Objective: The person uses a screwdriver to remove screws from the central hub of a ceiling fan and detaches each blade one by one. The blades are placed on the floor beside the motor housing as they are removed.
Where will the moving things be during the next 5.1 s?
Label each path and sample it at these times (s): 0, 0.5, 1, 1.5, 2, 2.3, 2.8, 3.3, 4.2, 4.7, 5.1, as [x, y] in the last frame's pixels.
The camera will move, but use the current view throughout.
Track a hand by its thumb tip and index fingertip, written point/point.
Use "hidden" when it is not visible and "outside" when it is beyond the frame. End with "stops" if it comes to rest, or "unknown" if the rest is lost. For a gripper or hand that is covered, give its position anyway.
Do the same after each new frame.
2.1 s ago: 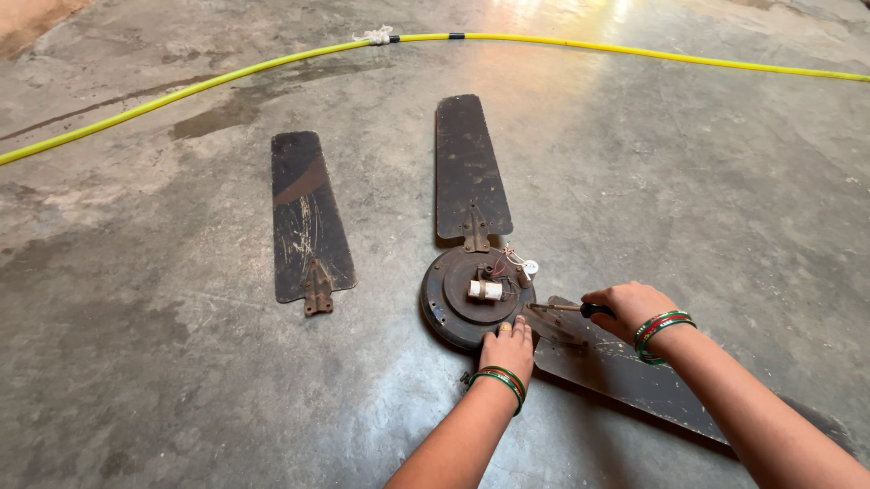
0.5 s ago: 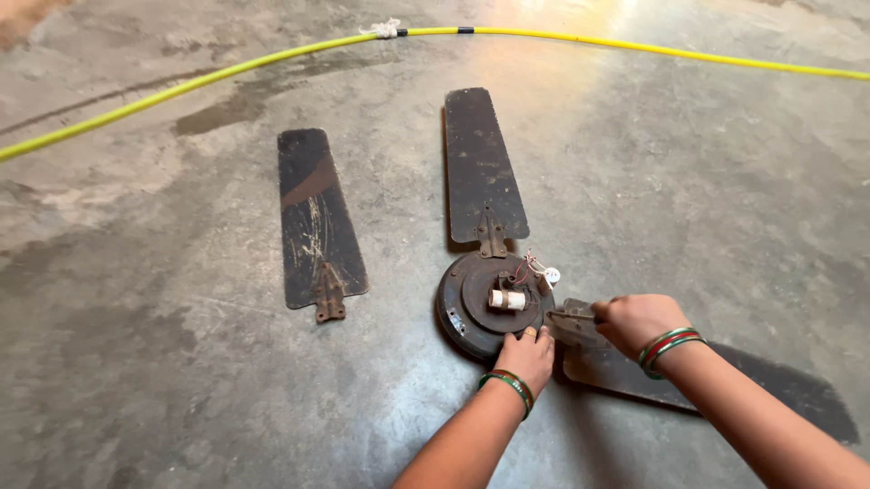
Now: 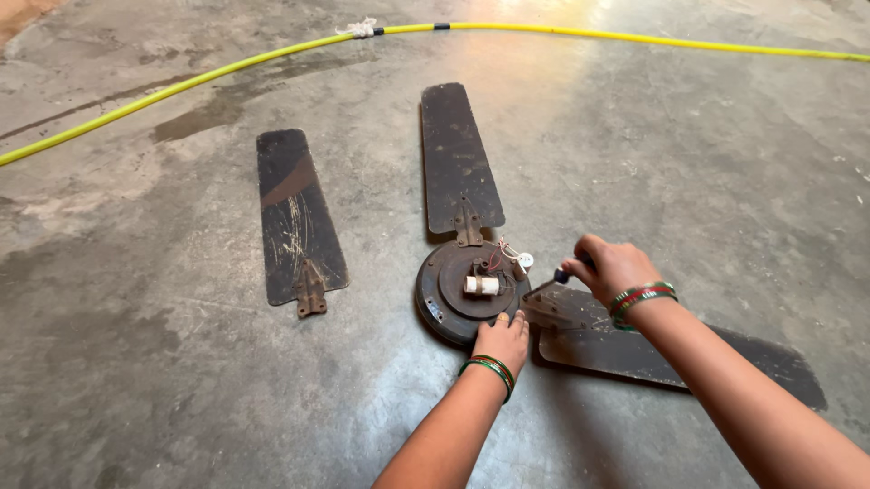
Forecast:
left hand: [518, 347]/[525, 320] [516, 349]/[524, 319] [515, 350]/[523, 319] [509, 355]/[524, 324] [498, 359]/[517, 322] [501, 360]/[515, 326] [500, 368]/[516, 329] [497, 374]/[518, 330] [505, 370]/[522, 320] [504, 387]/[518, 320] [503, 384]/[517, 322]
right hand: [567, 264]/[581, 261] [562, 257]/[578, 259] [556, 252]/[575, 260] [574, 276]/[575, 268] [559, 276]/[572, 261] [575, 268]/[575, 260] [555, 279]/[569, 289] [576, 278]/[571, 279] [564, 257]/[575, 261] [563, 269]/[578, 270] [563, 277]/[552, 267]

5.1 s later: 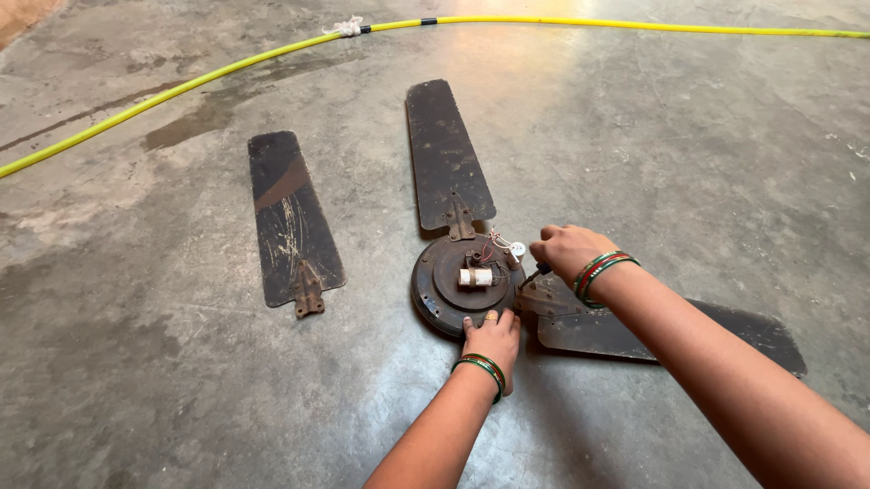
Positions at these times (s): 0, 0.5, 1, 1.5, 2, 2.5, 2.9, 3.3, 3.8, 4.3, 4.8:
right hand: [553, 269]/[541, 259] [551, 249]/[568, 239] [550, 261]/[546, 253] [573, 247]/[558, 248] [551, 250]/[568, 244] [563, 254]/[565, 246] [570, 257]/[557, 246] [556, 230]/[568, 218] [571, 243]/[561, 237] [565, 242]/[563, 213] [568, 248]/[564, 225]

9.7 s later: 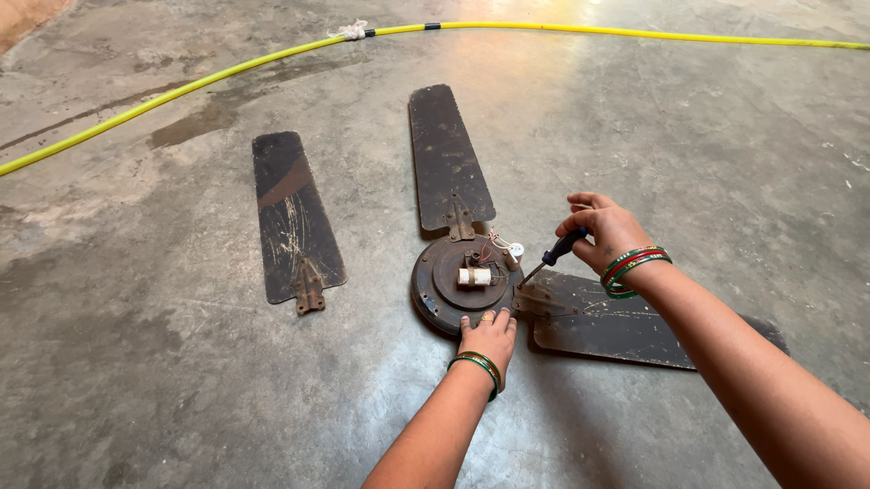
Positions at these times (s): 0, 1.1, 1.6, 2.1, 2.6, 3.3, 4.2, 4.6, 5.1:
right hand: [577, 242]/[562, 232] [565, 235]/[564, 217] [573, 239]/[563, 230] [570, 235]/[568, 217] [573, 236]/[562, 226] [565, 240]/[564, 235] [568, 241]/[557, 227] [566, 240]/[582, 215] [568, 233]/[567, 224]

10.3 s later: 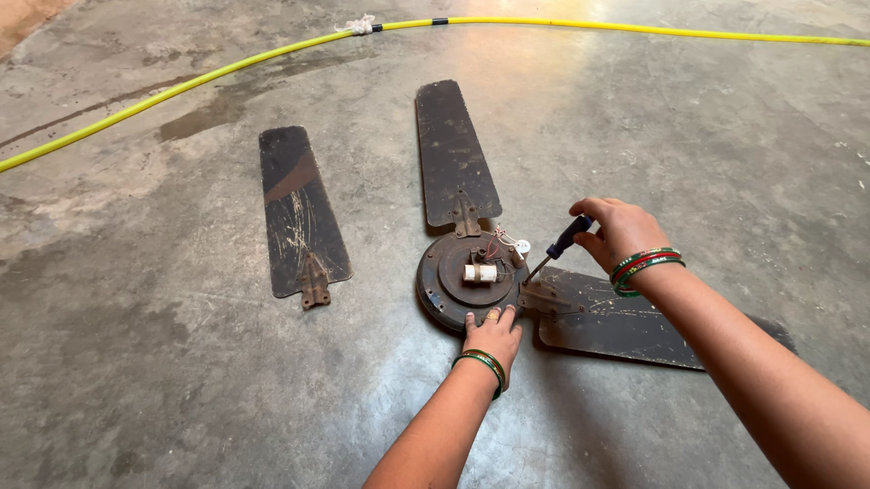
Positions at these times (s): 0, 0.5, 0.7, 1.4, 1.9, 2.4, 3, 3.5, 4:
blue-handled screwdriver: [556, 250] [557, 252] [558, 249] [559, 251] [552, 256] [551, 257] [559, 261] [554, 264] [559, 271]
left hand: [496, 373]/[514, 327] [496, 375]/[513, 327] [496, 376]/[513, 327] [497, 375]/[515, 325] [506, 378]/[518, 297] [506, 379]/[519, 305] [507, 374]/[516, 316] [507, 377]/[515, 314] [505, 373]/[513, 310]
right hand: [584, 237]/[575, 217] [582, 226]/[582, 213] [583, 229]/[578, 209] [580, 230]/[577, 220] [587, 230]/[581, 223] [589, 230]/[577, 217] [594, 242]/[585, 237] [574, 246]/[575, 236] [573, 253]/[585, 251]

